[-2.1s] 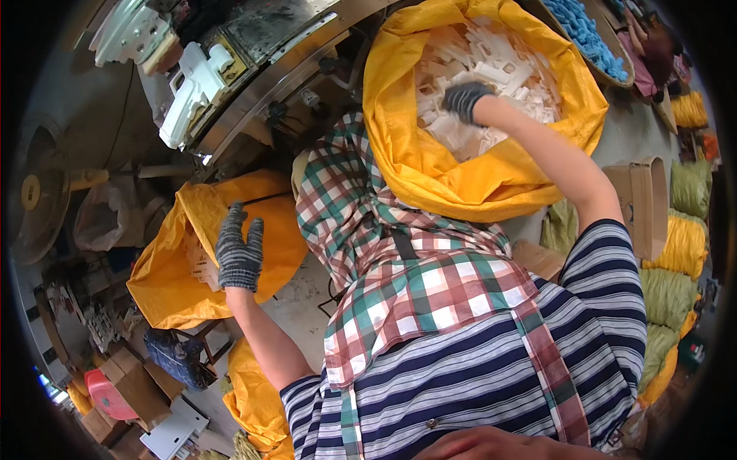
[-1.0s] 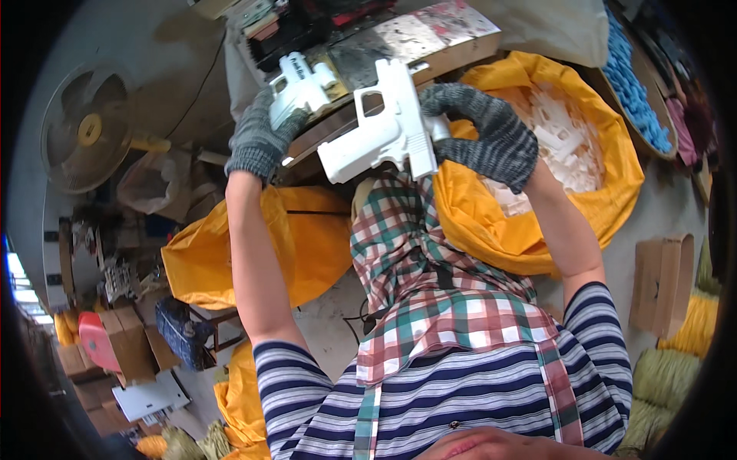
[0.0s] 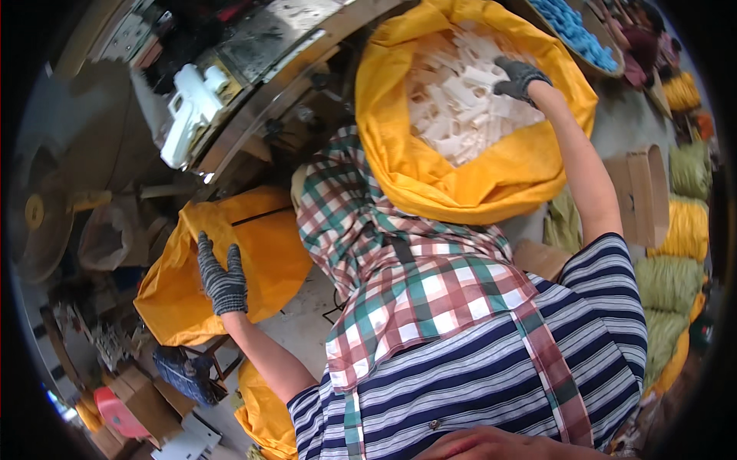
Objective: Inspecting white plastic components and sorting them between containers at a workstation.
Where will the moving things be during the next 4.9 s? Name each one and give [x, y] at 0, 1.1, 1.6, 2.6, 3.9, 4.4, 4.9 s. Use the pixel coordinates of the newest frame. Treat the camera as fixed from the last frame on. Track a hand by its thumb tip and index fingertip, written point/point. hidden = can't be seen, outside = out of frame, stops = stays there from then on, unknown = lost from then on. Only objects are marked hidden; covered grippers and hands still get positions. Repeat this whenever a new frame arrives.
white plastic toy pistol: hidden [297, 171] [265, 104] [196, 108] [194, 95] [182, 281] hidden
white plastic toy pistol: hidden hidden hidden hidden [214, 103] [197, 109] [187, 111]
left hand: [231, 249]/[203, 234] [285, 195]/[260, 173] [196, 150]/[167, 125] [267, 233]/[247, 213] [192, 148]/[164, 115] [195, 302]/[175, 301] [215, 271]/[200, 268]
right hand: [498, 92]/[495, 61] [335, 187]/[316, 162] [312, 118]/[282, 65] [403, 106]/[396, 88] [283, 78]/[255, 42] [234, 70]/[216, 63] [483, 76]/[475, 56]

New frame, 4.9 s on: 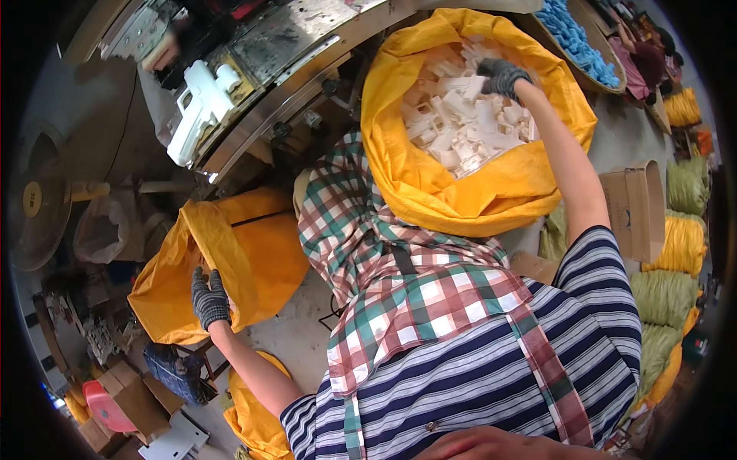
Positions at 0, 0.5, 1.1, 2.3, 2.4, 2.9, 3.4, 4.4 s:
white plastic toy pistol: hidden [452, 70] [234, 111] [203, 113] [203, 113] [203, 113] [199, 108] hidden
white plastic toy pistol: hidden hidden hidden [401, 126] [378, 123] [303, 137] [297, 105] [217, 89]
left hand: [213, 274]/[198, 269] [196, 221]/[174, 207] [203, 180]/[178, 153] [304, 228]/[281, 194] [330, 205]/[300, 164] [264, 183]/[279, 162] [201, 133]/[175, 110] [357, 237]/[335, 216]
right hand: [483, 91]/[477, 71] [482, 85]/[480, 72] [294, 93]/[272, 71] [417, 116]/[408, 113] [393, 112]/[384, 103] [349, 143]/[316, 123] [344, 113]/[319, 76] [472, 162]/[450, 148]

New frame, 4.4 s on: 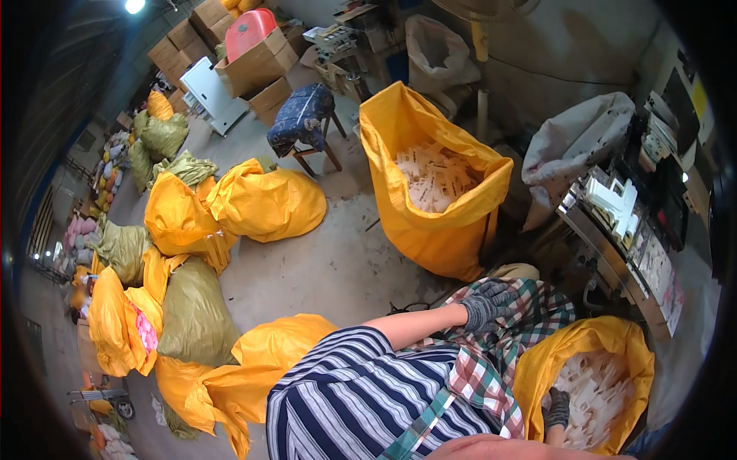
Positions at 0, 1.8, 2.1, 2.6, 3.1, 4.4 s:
white plastic toy pistol: [614, 200] [606, 200] [470, 152] hidden hidden hidden
white plastic toy pistol: hidden [635, 282] [612, 207] [615, 205] [615, 205] [525, 159]
white plastic toy pistol: hidden hidden hidden hidden [613, 382] [621, 221]
left hand: [498, 329]/[514, 307] [599, 216]/[616, 187] [470, 177]/[473, 137] [508, 244]/[517, 224] [533, 298]/[555, 277] [503, 178]/[505, 139]
right hand: [539, 411]/[551, 391] [622, 328]/[648, 307] [622, 235]/[627, 213] [565, 390]/[578, 385] [604, 379]/[625, 372] [625, 247]/[632, 228]

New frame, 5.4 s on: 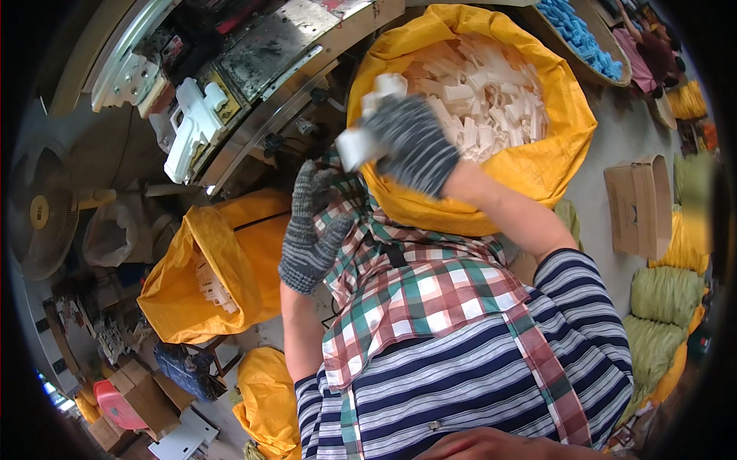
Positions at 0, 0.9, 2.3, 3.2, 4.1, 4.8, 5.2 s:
white plastic toy pistol: [195, 124] [200, 109] hidden hidden hidden hidden hidden
white plastic toy pistol: [371, 121] [304, 143] [205, 108] [205, 111] hidden hidden hidden
white plastic toy pistol: hidden hidden [377, 166] [274, 161] [194, 125] stops
white plastic toy pistol: hidden hidden hidden hidden hidden [400, 105] [304, 198]
left hand: [347, 216]/[315, 168] [196, 137]/[168, 121] [374, 180]/[338, 143] [193, 142]/[169, 125] [243, 255]/[225, 240] [327, 226]/[300, 187] [317, 219]/[287, 189]
right hand: [377, 154]/[369, 121] [362, 158]/[344, 115] [416, 122]/[395, 96] [357, 157]/[332, 112] [442, 119]/[435, 98] [430, 98]/[411, 87] [343, 221]/[319, 204]

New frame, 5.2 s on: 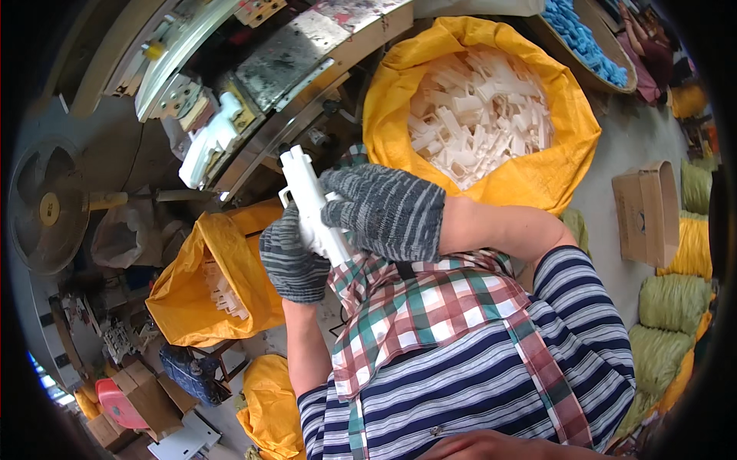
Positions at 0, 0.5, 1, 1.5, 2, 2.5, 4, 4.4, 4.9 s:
white plastic toy pistol: [212, 138] [203, 131] [192, 294] hidden hidden hidden hidden hidden hidden
white plastic toy pistol: [313, 209] [292, 153] [205, 135] [206, 136] [206, 136] [206, 136] hidden hidden hidden
white plastic toy pistol: hidden hidden hidden hidden [383, 154] [304, 184] [210, 136] stops
left hand: [326, 229]/[297, 200] [207, 165]/[179, 143] [212, 306]/[178, 305] [260, 259]/[243, 242] [340, 231]/[313, 192] [302, 220]/[272, 192] [269, 311]/[258, 314] [259, 289]/[233, 284] [359, 231]/[347, 204]
right hand: [351, 231]/[328, 215] [369, 165]/[350, 125] [237, 112]/[220, 109] [495, 165]/[473, 140] [401, 142]/[386, 133] [343, 201]/[321, 185] [468, 129]/[447, 114] [454, 126]/[441, 112] [446, 159]/[433, 130]

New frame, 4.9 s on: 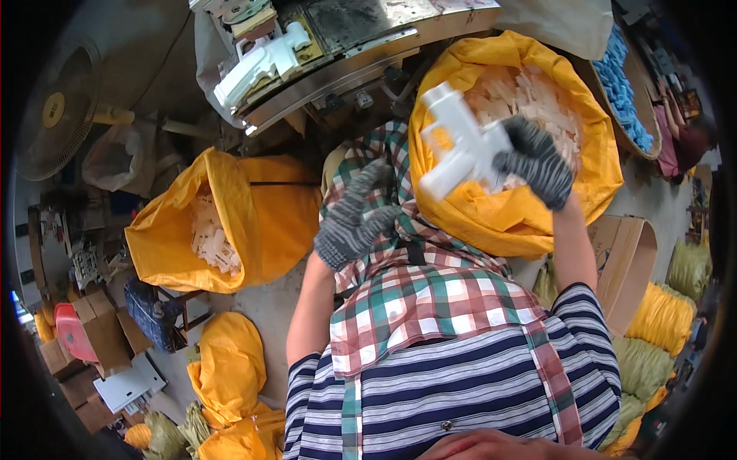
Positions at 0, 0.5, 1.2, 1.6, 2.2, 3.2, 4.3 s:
white plastic toy pistol: [263, 64] [263, 64] [187, 211] hidden hidden hidden hidden
white plastic toy pistol: [464, 144] [392, 133] [270, 52] [265, 56] [265, 56] [266, 44] hidden
white plastic toy pistol: hidden hidden hidden hidden [460, 123] [388, 126] [273, 45]
left hand: [390, 205]/[383, 174] [279, 120]/[263, 98] [192, 232]/[153, 224] [258, 219]/[244, 199] [369, 198]/[358, 162] [250, 76]/[226, 47] [244, 218]/[221, 196]
right hand: [496, 161]/[490, 130] [444, 175]/[440, 134] [311, 45]/[291, 27] [483, 136]/[476, 113] [452, 161]/[451, 121] [436, 158]/[429, 115] [582, 113]/[593, 104]

